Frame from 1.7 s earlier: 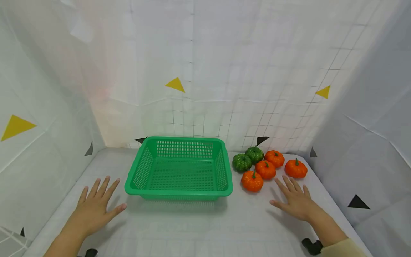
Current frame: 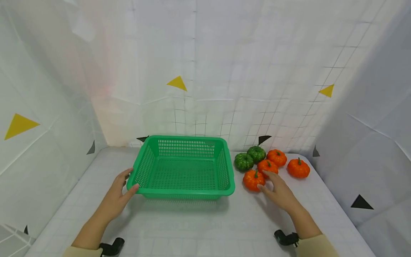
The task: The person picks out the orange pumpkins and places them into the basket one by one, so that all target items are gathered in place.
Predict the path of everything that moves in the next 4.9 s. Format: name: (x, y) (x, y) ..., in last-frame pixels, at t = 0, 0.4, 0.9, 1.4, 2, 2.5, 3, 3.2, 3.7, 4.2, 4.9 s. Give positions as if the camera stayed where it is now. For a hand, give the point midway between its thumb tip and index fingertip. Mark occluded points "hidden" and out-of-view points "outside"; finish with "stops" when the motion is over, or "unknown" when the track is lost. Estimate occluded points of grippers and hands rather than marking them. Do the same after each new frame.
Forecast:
orange pumpkin: (254, 181) (254, 181) (254, 181) (254, 181) (254, 181) (254, 181) (255, 181) (255, 181) (254, 175) (243, 169) (214, 169)
right hand: (265, 178) (265, 177) (263, 176) (261, 177) (261, 178) (260, 178) (261, 179) (262, 178) (261, 173) (251, 168) (221, 166)

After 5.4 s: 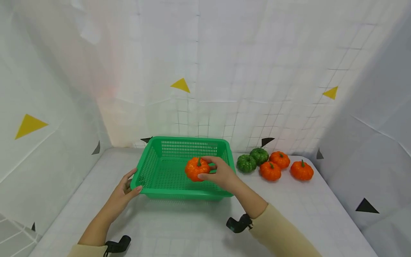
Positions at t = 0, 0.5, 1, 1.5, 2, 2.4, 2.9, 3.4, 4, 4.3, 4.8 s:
orange pumpkin: (197, 169) (180, 170) (168, 173) (164, 176) stops
right hand: (204, 167) (186, 167) (173, 171) (169, 173) (170, 174) (170, 175) (171, 173) (175, 171) (192, 173) (203, 172) (225, 171)

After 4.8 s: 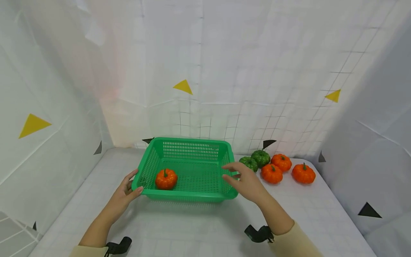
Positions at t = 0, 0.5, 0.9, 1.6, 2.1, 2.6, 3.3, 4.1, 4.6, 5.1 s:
right hand: (226, 173) (248, 173) (269, 173) (304, 178) (314, 176) (316, 173) stops

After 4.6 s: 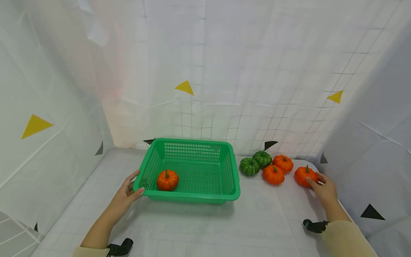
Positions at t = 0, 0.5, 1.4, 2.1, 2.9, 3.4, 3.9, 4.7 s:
orange pumpkin: (306, 176) (308, 175) (301, 175) (288, 172) (267, 167) (249, 164) (232, 161) (211, 157)
right hand: (319, 175) (320, 173) (313, 172) (298, 169) (277, 164) (259, 161) (241, 158) (219, 152)

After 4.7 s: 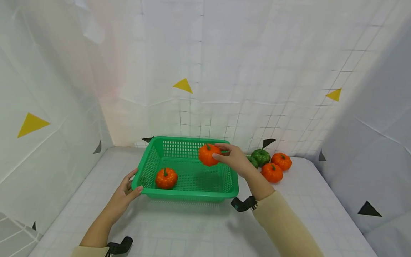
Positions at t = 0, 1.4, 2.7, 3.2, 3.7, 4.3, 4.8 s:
orange pumpkin: (210, 155) (195, 162) (185, 164) stops
right hand: (217, 151) (200, 157) (192, 161) (193, 158) (200, 151) (216, 155) (233, 160)

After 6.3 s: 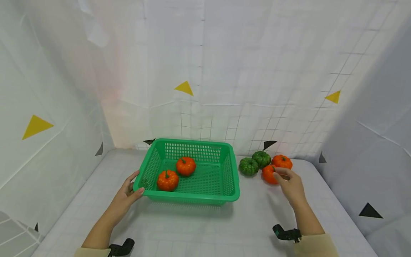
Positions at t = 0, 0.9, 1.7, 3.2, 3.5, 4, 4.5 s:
orange pumpkin: (272, 174) (272, 174) (272, 174) (271, 172) (268, 171) (259, 169) (244, 166)
right hand: (279, 170) (284, 174) (282, 172) (280, 169) (277, 167) (268, 165) (252, 163)

